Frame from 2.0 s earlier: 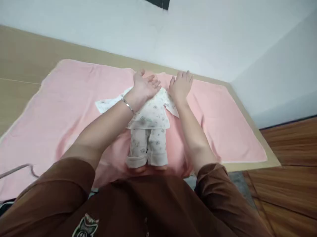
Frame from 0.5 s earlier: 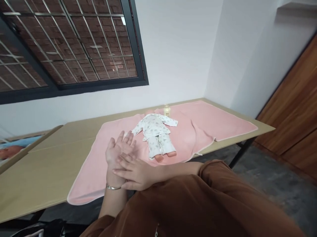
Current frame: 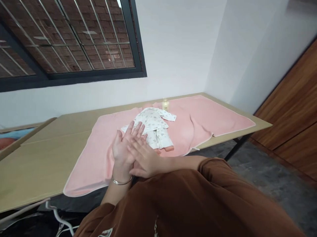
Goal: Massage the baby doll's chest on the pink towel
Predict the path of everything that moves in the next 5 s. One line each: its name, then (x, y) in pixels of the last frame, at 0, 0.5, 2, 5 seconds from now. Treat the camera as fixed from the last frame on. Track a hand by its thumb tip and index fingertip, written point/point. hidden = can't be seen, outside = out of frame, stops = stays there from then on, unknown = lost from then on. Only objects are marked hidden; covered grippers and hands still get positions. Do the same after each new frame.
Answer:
left hand: (121, 128)/(137, 120) (134, 125)/(147, 119) (134, 170)/(137, 167) unknown
right hand: (127, 171)/(126, 144) (134, 152)/(133, 132) (233, 136)/(235, 138) (185, 100)/(190, 98)

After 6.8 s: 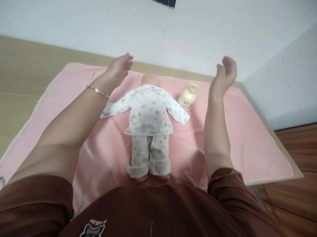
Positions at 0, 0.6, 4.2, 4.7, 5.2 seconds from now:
left hand: (127, 54)/(133, 57) (169, 64)/(183, 77) unknown
right hand: (218, 70)/(220, 58) (185, 77)/(179, 84) (123, 127)/(139, 73) unknown

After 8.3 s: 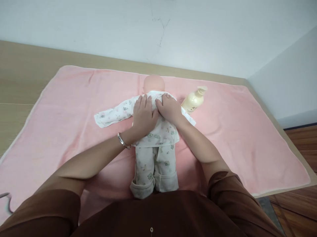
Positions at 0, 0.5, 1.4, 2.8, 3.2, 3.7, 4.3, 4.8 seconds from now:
left hand: (154, 109)/(151, 97) (153, 105)/(149, 100) (148, 101)/(147, 96) (151, 103)/(147, 97) (149, 101)/(146, 101) (149, 99)/(146, 100) stops
right hand: (157, 98)/(162, 95) (157, 98)/(160, 98) stops

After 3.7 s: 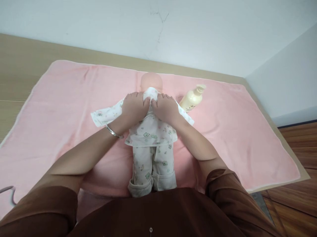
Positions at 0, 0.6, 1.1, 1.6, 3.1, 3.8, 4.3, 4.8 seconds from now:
left hand: (147, 97)/(144, 98) (146, 96)/(143, 97) (147, 96)/(143, 97) (147, 95)/(143, 100) (135, 93)/(138, 91) (139, 98)/(138, 90) (140, 99)/(138, 91) (142, 100)/(141, 92)
right hand: (153, 99)/(157, 99) (151, 97)/(158, 100) (151, 96)/(158, 97) (152, 99)/(157, 100) (149, 109)/(146, 97) (162, 98)/(155, 86) (193, 94)/(194, 88) (192, 89)/(195, 85)

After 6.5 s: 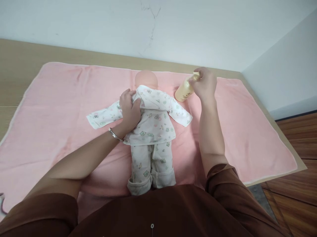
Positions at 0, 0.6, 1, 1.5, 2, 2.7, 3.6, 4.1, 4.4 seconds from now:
left hand: (138, 100)/(137, 93) (138, 101)/(137, 93) (146, 96)/(146, 85) (174, 59)/(188, 63) (159, 63)/(170, 56) (143, 81)/(168, 80) unknown
right hand: (189, 77)/(193, 72) (195, 80)/(198, 70) (197, 70)/(201, 54) (192, 80)/(191, 70) (189, 77)/(191, 70) (171, 77)/(169, 58) unknown

